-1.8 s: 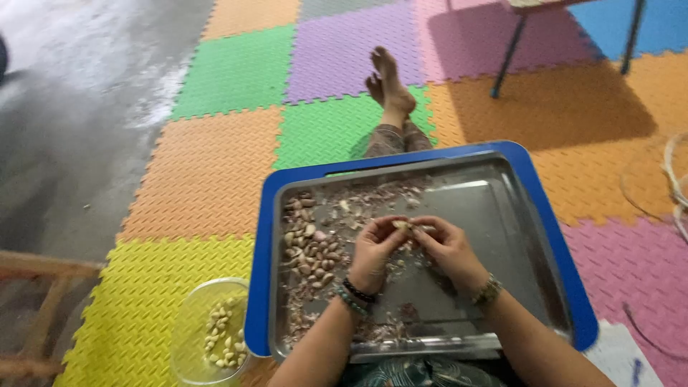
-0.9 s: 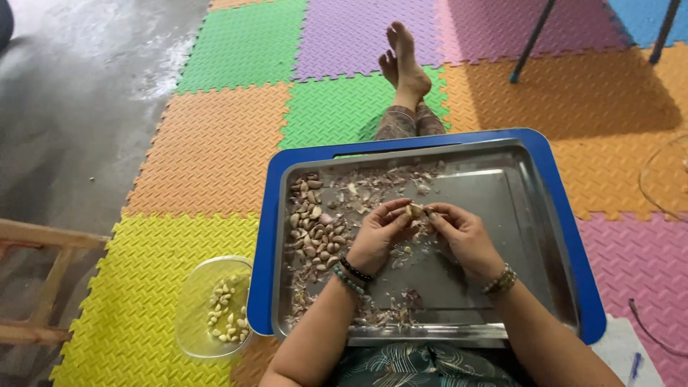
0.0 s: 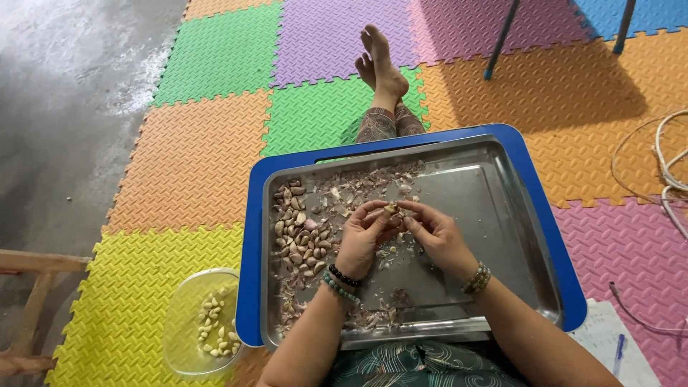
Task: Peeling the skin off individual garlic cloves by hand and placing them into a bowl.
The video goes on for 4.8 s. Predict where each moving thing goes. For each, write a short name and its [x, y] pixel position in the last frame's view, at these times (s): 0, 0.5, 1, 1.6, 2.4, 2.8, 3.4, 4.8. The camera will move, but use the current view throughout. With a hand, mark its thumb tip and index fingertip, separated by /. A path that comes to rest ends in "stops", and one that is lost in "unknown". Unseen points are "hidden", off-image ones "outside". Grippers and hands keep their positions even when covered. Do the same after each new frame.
left hand: [388, 211]/[386, 205] [391, 214]/[387, 201] [393, 217]/[387, 203] [396, 217]/[390, 203] [395, 217]/[387, 204] [399, 221]/[384, 196] [371, 206]/[377, 194] [326, 210]/[323, 202]
right hand: [409, 219]/[401, 202] [407, 224]/[399, 201] [408, 223]/[400, 203] [406, 222]/[398, 210] [408, 221]/[398, 205] [409, 220]/[402, 207] [412, 215]/[408, 188] [406, 224]/[397, 214]

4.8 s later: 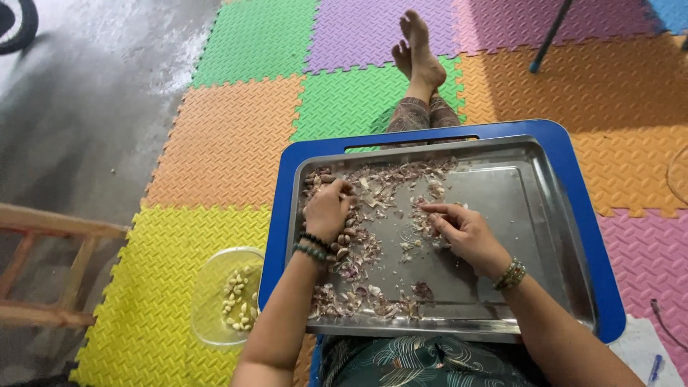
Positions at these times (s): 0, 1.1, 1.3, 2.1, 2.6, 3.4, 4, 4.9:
left hand: [350, 199]/[347, 191] [425, 216]/[418, 200] [425, 215]/[416, 201] [414, 205]/[414, 199] [416, 209]/[419, 205] [416, 213]/[417, 201] [419, 212]/[421, 204] [413, 207]/[414, 201]
right hand: [432, 218]/[423, 208] [435, 221]/[425, 203] [435, 220]/[426, 206] [437, 215]/[433, 192] [436, 219]/[426, 206] [444, 208]/[434, 196] [437, 217]/[428, 206] [432, 219]/[424, 206]

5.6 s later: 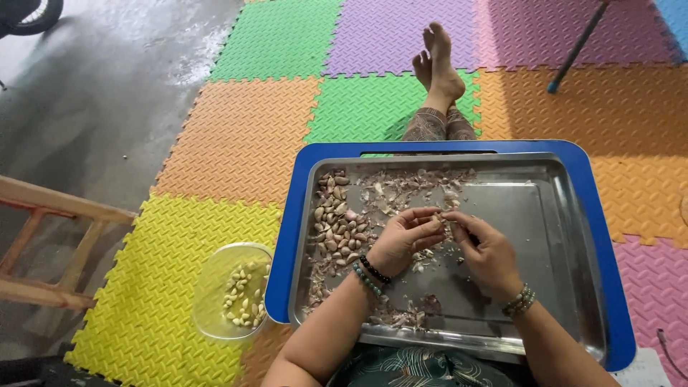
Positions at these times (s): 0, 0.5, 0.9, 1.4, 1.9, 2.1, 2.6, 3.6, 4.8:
right hand: [454, 227]/[446, 216] [469, 227]/[461, 208] [454, 230]/[446, 217] [467, 223]/[458, 210] [454, 230]/[444, 214] [456, 230]/[445, 215] [451, 232]/[442, 214] [460, 224]/[451, 208] [461, 221]/[452, 210]

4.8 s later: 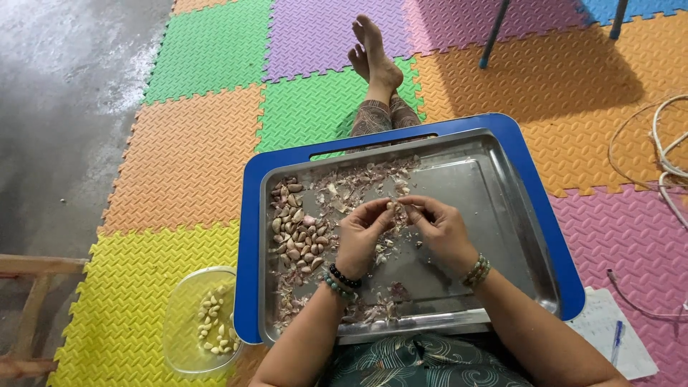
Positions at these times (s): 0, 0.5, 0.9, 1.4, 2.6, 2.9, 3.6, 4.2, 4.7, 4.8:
garlic clove: [390, 205] [392, 206] [393, 207] [392, 209] [390, 206] [390, 209] [394, 208] [396, 211] stops
left hand: [394, 212]/[390, 200] [394, 210]/[391, 202] [394, 213]/[391, 203] [393, 213]/[391, 204] [388, 209]/[389, 202] [385, 210]/[388, 204] [390, 215]/[389, 203] [392, 217]/[391, 209] stops

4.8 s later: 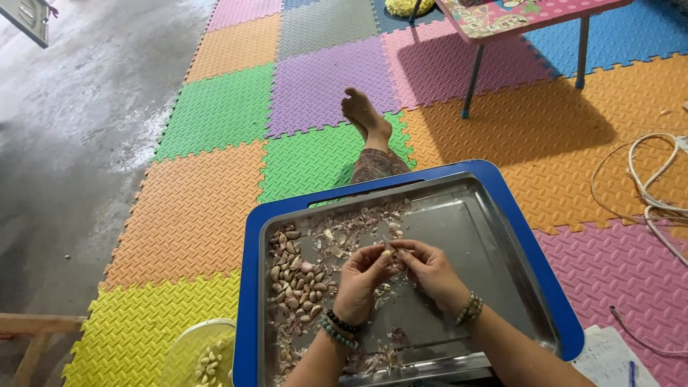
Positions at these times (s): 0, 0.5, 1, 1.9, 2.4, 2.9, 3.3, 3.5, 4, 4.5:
small black-handled knife: hidden hidden hidden hidden hidden hidden [450, 279] [451, 277] [421, 270] [393, 264]

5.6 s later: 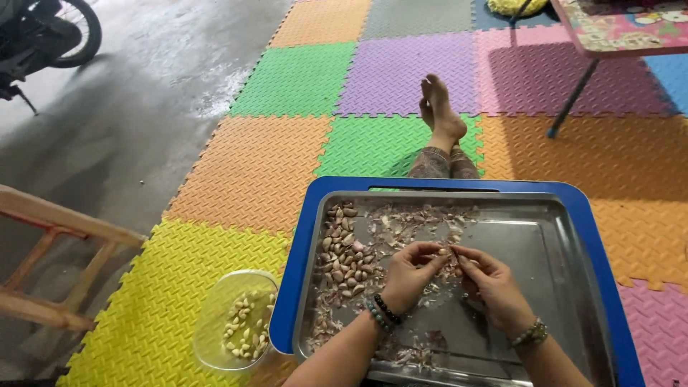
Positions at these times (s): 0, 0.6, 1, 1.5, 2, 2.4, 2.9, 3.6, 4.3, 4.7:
garlic clove: [444, 252] [442, 255] [443, 254] [446, 253] [443, 253] [445, 256] [433, 243] [439, 251] stops
left hand: [444, 261]/[442, 250] [444, 259]/[443, 252] [447, 259]/[441, 254] [447, 259]/[442, 252] [444, 258]/[441, 251] [446, 264]/[442, 254] [433, 250]/[432, 242] [444, 257]/[439, 249] [439, 253]/[438, 248] [440, 252]/[440, 247]

